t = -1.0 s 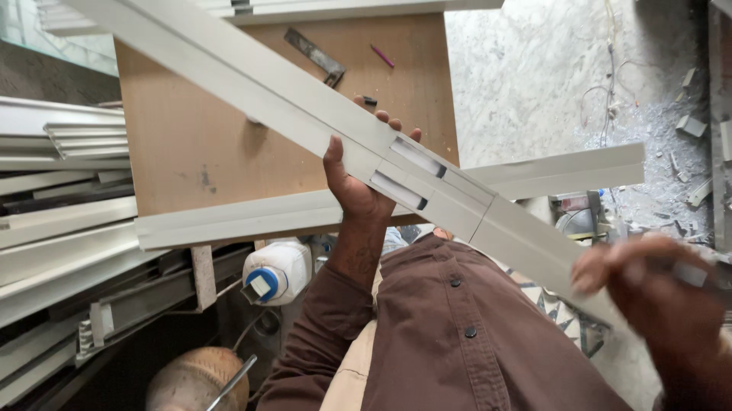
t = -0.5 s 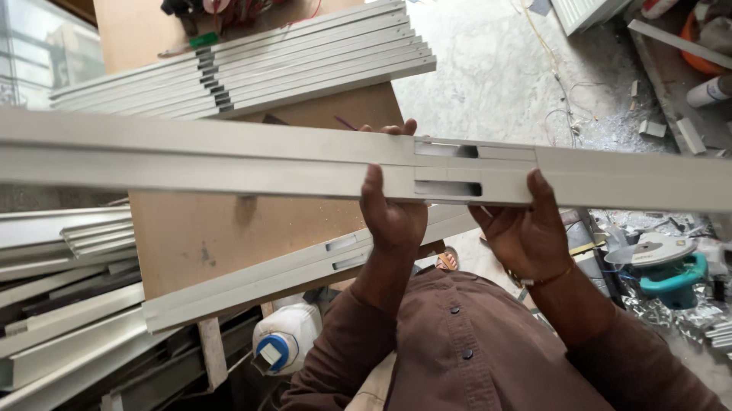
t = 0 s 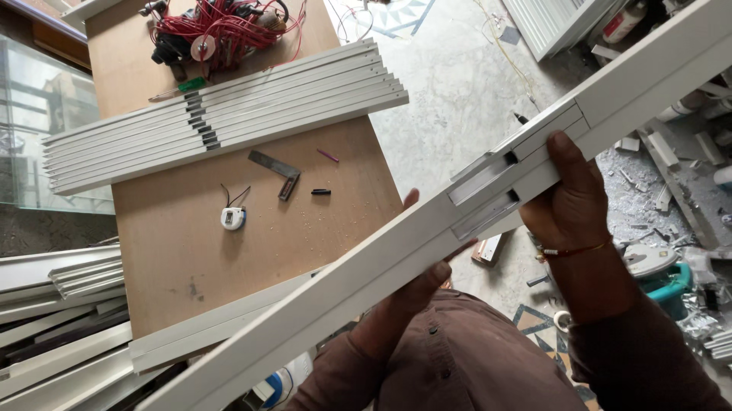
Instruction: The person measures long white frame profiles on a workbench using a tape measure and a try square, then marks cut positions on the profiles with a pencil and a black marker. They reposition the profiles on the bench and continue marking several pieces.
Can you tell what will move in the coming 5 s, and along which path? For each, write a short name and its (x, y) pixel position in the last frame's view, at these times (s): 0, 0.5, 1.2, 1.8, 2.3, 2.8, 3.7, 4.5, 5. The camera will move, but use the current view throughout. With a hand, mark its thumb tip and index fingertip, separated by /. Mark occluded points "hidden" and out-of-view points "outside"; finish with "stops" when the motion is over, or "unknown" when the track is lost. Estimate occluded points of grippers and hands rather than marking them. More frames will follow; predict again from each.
long white slotted frame profile pair: (485, 196) (471, 220) (399, 250) (360, 236) (360, 235) (357, 222) (361, 221) (375, 229) (380, 231)
black marker: (538, 134) (540, 133) (501, 163) (481, 222) (485, 189) (457, 207) (458, 209) (492, 183) (507, 172)
left hand: (444, 255)/(439, 212) (455, 277)/(437, 239) (381, 299)/(389, 277) (346, 284)/(353, 262) (346, 281)/(351, 262) (346, 267)/(349, 246) (349, 265)/(351, 245) (360, 272)/(361, 253) (365, 276)/(366, 259)
right hand: (559, 138)/(550, 126) (520, 145)/(521, 121) (497, 173)/(479, 149) (478, 219)/(464, 211) (463, 191)/(452, 177) (435, 210)/(421, 197) (430, 209)/(421, 195) (464, 180)/(455, 168) (480, 167)/(470, 157)

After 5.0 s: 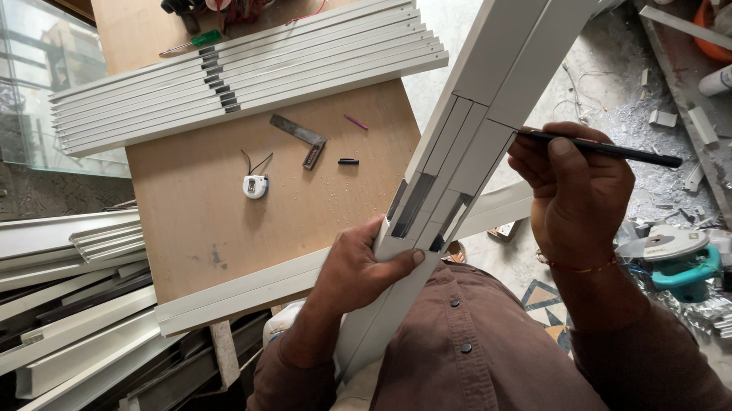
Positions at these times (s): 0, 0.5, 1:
black marker: (597, 147) (594, 150) (547, 180)
right hand: (563, 141)/(551, 128) (567, 151)/(562, 135) (542, 183)/(520, 165)

